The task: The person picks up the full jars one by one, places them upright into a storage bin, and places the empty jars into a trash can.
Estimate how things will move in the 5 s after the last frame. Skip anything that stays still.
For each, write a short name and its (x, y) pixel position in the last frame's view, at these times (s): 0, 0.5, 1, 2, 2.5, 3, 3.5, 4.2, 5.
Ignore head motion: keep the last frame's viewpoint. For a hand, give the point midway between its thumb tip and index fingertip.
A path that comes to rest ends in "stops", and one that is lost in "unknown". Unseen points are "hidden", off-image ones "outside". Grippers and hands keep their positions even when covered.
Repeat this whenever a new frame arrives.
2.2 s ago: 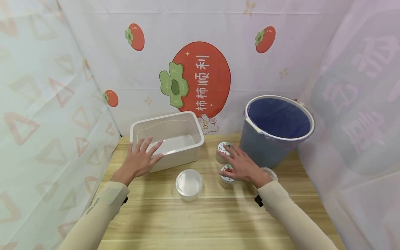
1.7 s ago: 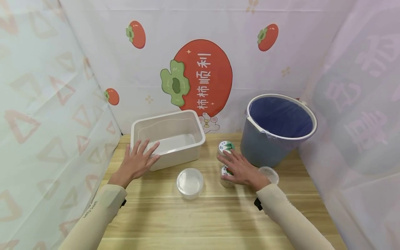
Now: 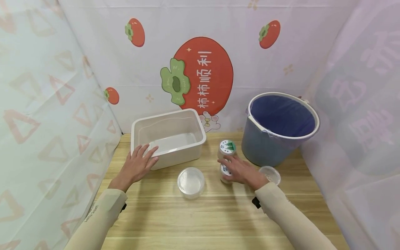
small jar with white lid and orange-green label: (227, 173) (222, 163) (213, 155) (196, 137) (183, 130) (178, 129) (175, 130) (172, 135) (170, 139)
right hand: (221, 170) (216, 161) (206, 152) (187, 132) (174, 126) (168, 125) (165, 127) (164, 133) (163, 138)

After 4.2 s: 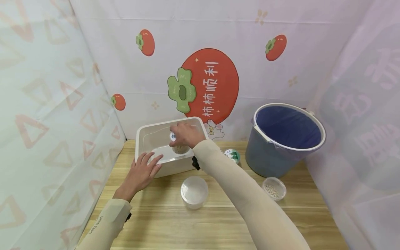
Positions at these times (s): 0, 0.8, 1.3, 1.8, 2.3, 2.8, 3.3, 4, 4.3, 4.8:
small jar with white lid and orange-green label: (179, 142) (176, 146) (177, 148) stops
right hand: (170, 140) (169, 145) (170, 148) (173, 150) (173, 152) (177, 149) (180, 148) (183, 147) (190, 147) (202, 151)

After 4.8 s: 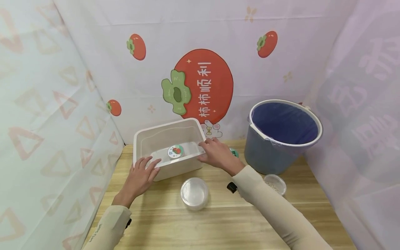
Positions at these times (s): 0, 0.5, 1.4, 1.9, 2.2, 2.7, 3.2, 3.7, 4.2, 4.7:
clear plastic jar of pale beans: (274, 185) (274, 185) (274, 185) (274, 185) (274, 185) (269, 189) (268, 189) (268, 189) (261, 182) (247, 175)
right hand: (198, 153) (214, 159) (241, 170) (251, 178) (256, 181) (260, 184) (262, 185) (262, 184) (254, 178) (242, 171)

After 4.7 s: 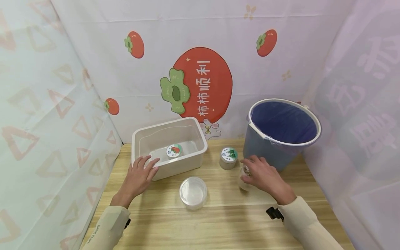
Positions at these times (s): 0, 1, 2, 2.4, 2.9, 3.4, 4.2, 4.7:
clear plastic jar of pale beans: (248, 176) (230, 163) (217, 154) (212, 152) (209, 148) (201, 141) (191, 137) (189, 136)
right hand: (241, 170) (225, 159) (207, 147) (202, 143) (197, 138) (189, 132) (179, 128) (176, 128)

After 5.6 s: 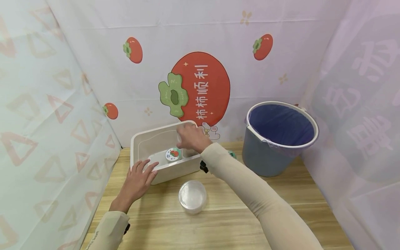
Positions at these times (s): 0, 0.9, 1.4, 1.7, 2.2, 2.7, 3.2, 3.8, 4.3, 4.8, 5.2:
right hand: (177, 140) (181, 147) (180, 150) (181, 152) (182, 152) (181, 146) (184, 144) (193, 142) (206, 136) (219, 131) (233, 129)

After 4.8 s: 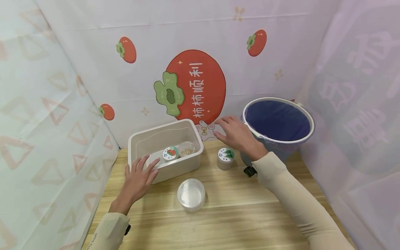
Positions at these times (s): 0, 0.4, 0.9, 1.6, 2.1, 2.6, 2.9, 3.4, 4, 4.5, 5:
left hand: (157, 167) (161, 169) (168, 172) (181, 180) (187, 185) (195, 189) (196, 191) (199, 192) (201, 195) stops
right hand: (215, 129) (229, 127) (242, 126) (255, 129) (263, 133) (269, 136) (272, 137) stops

